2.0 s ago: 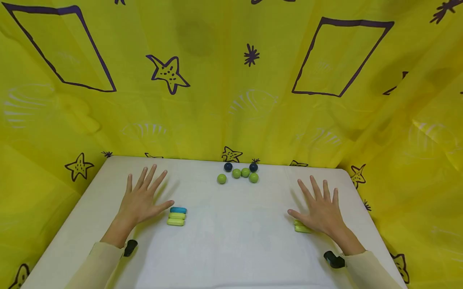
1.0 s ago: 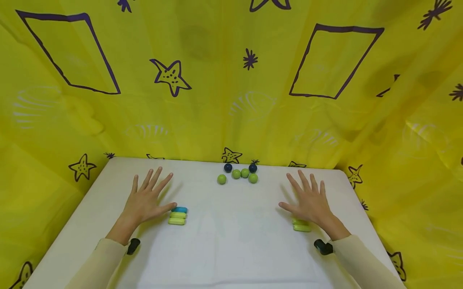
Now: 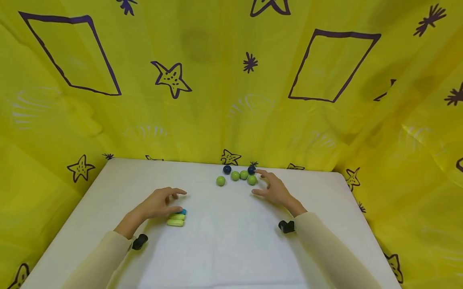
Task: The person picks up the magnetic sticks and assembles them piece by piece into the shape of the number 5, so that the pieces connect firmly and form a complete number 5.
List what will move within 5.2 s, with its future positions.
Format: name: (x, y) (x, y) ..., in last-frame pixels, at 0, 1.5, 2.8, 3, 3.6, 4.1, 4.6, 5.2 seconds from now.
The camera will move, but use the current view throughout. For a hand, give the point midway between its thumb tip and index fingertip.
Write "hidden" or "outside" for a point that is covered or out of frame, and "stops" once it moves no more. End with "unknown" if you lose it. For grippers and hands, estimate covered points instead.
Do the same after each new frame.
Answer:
blue magnetic stick: (182, 212) (179, 207) (210, 203) (220, 203) (236, 202) (241, 203) stops
green magnetic ball: (252, 180) (252, 183) (253, 205) stops
left hand: (186, 202) (185, 208) (218, 204) (227, 205) (243, 204) (247, 203) (235, 190) (227, 180)
right hand: (257, 181) (256, 183) (257, 205) stops

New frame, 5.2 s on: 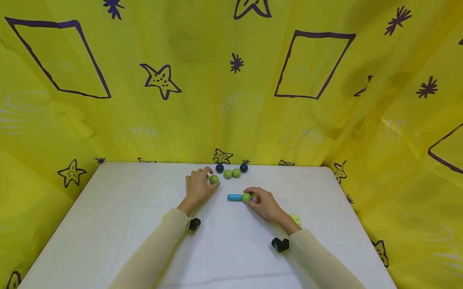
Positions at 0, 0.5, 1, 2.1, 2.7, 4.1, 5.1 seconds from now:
green magnetic ball: (246, 198) (247, 197) (246, 196) (242, 196) (242, 190) stops
green magnetic ball: (213, 179) (213, 179) (215, 188) (219, 196) (219, 189) stops
lime green magnetic stick: (166, 216) (166, 216) (166, 216) (166, 216) (166, 216) (171, 216) (178, 204)
left hand: (219, 179) (218, 179) (219, 188) (223, 197) (224, 190) (176, 213) (183, 206)

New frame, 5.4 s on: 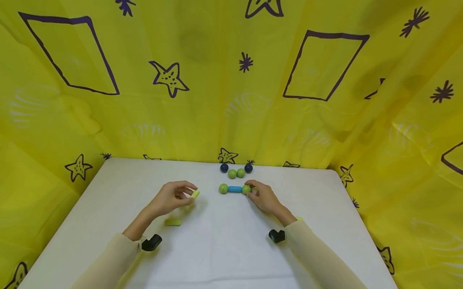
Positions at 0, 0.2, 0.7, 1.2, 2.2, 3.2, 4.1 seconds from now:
lime green magnetic stick: (194, 195) (201, 194) (212, 195) (223, 198) (225, 200) stops
left hand: (198, 197) (206, 195) (218, 196) (228, 199) (231, 201) (231, 204) (223, 173)

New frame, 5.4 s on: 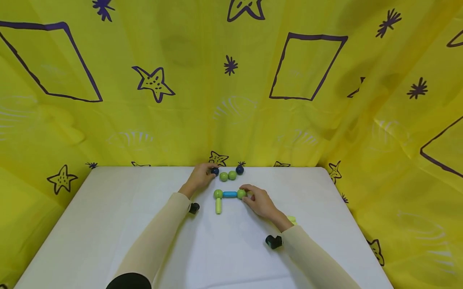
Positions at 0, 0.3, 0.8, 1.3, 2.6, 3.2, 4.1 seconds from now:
dark blue magnetic ball: (215, 171) (213, 172) (209, 180) (210, 199) (212, 215) stops
left hand: (220, 171) (218, 173) (213, 181) (216, 201) (218, 217) stops
right hand: (244, 194) (244, 194) (245, 193) (245, 191) (241, 185) (224, 200) (222, 203)

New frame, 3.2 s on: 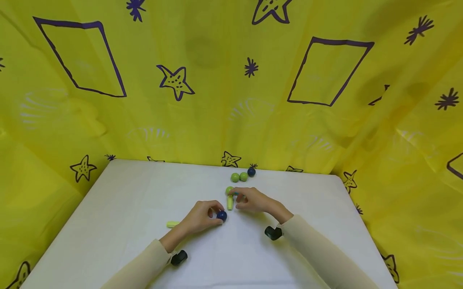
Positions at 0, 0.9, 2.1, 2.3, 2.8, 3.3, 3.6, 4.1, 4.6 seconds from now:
right hand: (236, 201) (233, 204) (234, 203) (234, 204) (236, 204) (251, 202) (266, 208) (291, 219) (298, 225)

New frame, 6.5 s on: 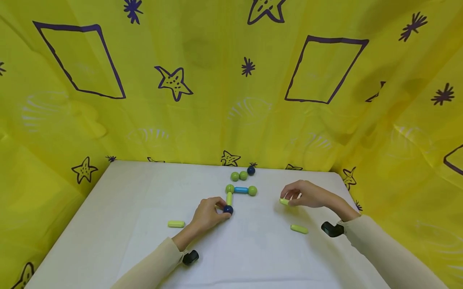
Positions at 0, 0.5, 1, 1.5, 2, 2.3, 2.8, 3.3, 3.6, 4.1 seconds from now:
lime green magnetic stick: (287, 202) (267, 203) (252, 207) (240, 210) stops
right hand: (289, 204) (269, 204) (254, 208) (242, 210) (242, 211) (242, 211) (244, 209) (251, 192) (253, 183) (253, 175)

